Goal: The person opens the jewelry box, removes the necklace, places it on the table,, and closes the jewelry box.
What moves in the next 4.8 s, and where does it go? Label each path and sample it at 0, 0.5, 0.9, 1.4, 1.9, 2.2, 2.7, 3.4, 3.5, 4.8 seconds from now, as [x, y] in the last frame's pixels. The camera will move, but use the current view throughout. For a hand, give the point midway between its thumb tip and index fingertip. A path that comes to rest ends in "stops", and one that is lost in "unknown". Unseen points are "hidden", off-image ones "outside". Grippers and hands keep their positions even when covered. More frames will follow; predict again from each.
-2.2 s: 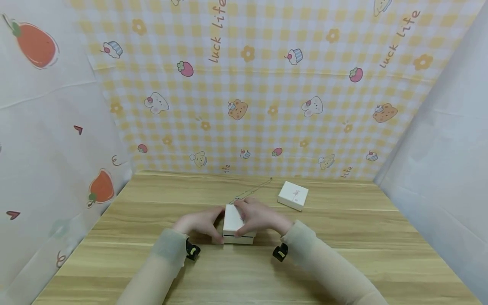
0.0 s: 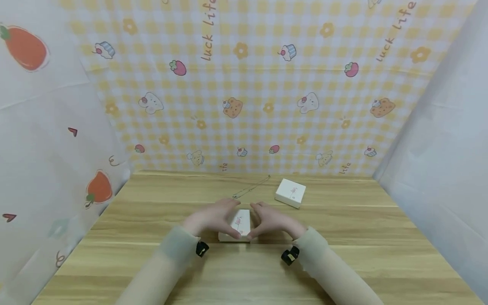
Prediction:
white jewelry box lid: [238, 224] [240, 226] [232, 225] [210, 215] [207, 199] [208, 191] [203, 190] stops
white jewelry box base: [234, 239] [237, 240] [228, 238] [207, 227] [204, 210] [202, 201] hidden hidden hidden hidden
left hand: [237, 220] [243, 226] [234, 225] [212, 215] [207, 199] [205, 192] [222, 185] [281, 189] [284, 189] [289, 191]
right hand: [246, 220] [259, 228] [261, 233] [261, 234] [261, 234] [261, 234] [263, 234] [305, 212] [305, 211] [304, 216]

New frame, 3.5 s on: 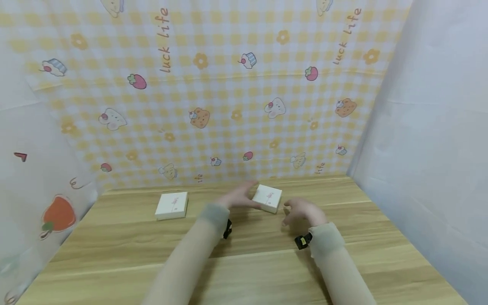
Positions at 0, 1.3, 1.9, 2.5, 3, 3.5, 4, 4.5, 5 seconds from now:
white jewelry box lid: [268, 197] [270, 196] [266, 200] [255, 210] [245, 217] [237, 224] [231, 232] stops
white jewelry box base: [265, 208] [270, 207] [266, 212] [255, 223] [245, 230] [237, 239] [231, 247] stops
left hand: [257, 195] [264, 196] [259, 201] [248, 212] [238, 220] [229, 228] [224, 235] [222, 236] [214, 233]
right hand: [280, 215] [280, 220] [279, 218] [269, 211] [255, 213] [248, 220] [240, 231] stops

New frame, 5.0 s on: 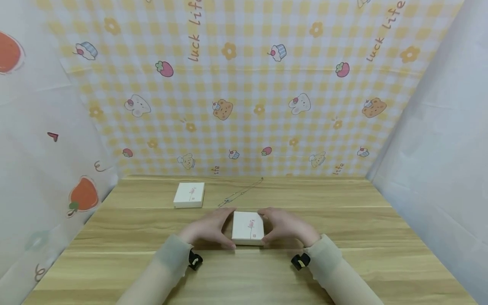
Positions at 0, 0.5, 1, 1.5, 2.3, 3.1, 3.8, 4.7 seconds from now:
white jewelry box lid: [248, 226] [248, 226] [250, 222] [253, 210] [255, 208] [255, 212] stops
white jewelry box base: [248, 242] [248, 242] [249, 238] [253, 227] [255, 225] [254, 230] stops
left hand: [232, 227] [232, 228] [235, 227] [237, 215] [237, 213] [244, 217] stops
right hand: [257, 227] [257, 228] [259, 224] [262, 211] [265, 209] [251, 214] stops

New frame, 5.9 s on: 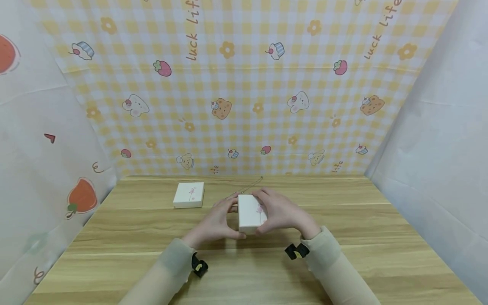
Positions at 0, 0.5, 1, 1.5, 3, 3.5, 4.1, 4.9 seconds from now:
white jewelry box lid: [253, 212] [258, 205] [259, 203] [265, 200] [285, 222] [286, 227] stops
white jewelry box base: [252, 230] [249, 224] [249, 220] [249, 216] [247, 212] stops
black foam insert with silver necklace: hidden [242, 219] [243, 215] [246, 211] stops
left hand: [243, 218] [241, 218] [238, 215] [235, 213] [231, 211] stops
right hand: [250, 213] [254, 207] [255, 206] [261, 204] [283, 225] [283, 231] [283, 233] [264, 210]

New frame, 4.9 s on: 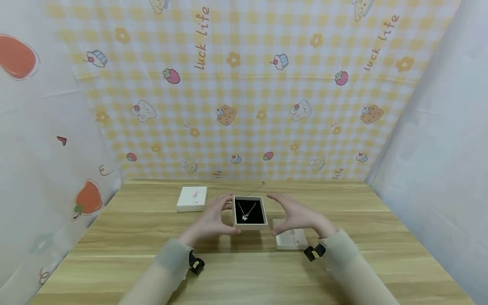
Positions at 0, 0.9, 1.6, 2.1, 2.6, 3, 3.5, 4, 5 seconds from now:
white jewelry box base: [250, 213] [250, 212] [247, 218] [243, 225] [242, 230] [242, 232] stops
black foam insert with silver necklace: [249, 212] [248, 212] [246, 218] [242, 225] [240, 230] stops
left hand: [235, 213] [235, 215] [236, 221] [230, 227] [229, 231] [229, 233] [232, 226] [231, 228] [227, 231]
right hand: [267, 214] [254, 213] [251, 220] [247, 227] [246, 231] stops

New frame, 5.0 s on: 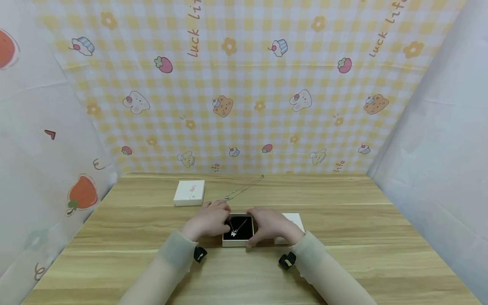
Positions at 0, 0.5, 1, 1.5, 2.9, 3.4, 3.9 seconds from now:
black foam insert with silver necklace: [238, 228] [238, 227] [238, 227] [238, 227] [239, 229] [240, 225] [242, 215]
left hand: [224, 227] [224, 225] [225, 221] [227, 218] [227, 221] [227, 218] [228, 215]
right hand: [243, 229] [242, 230] [241, 230] [239, 227] [241, 221] [243, 214] [249, 206]

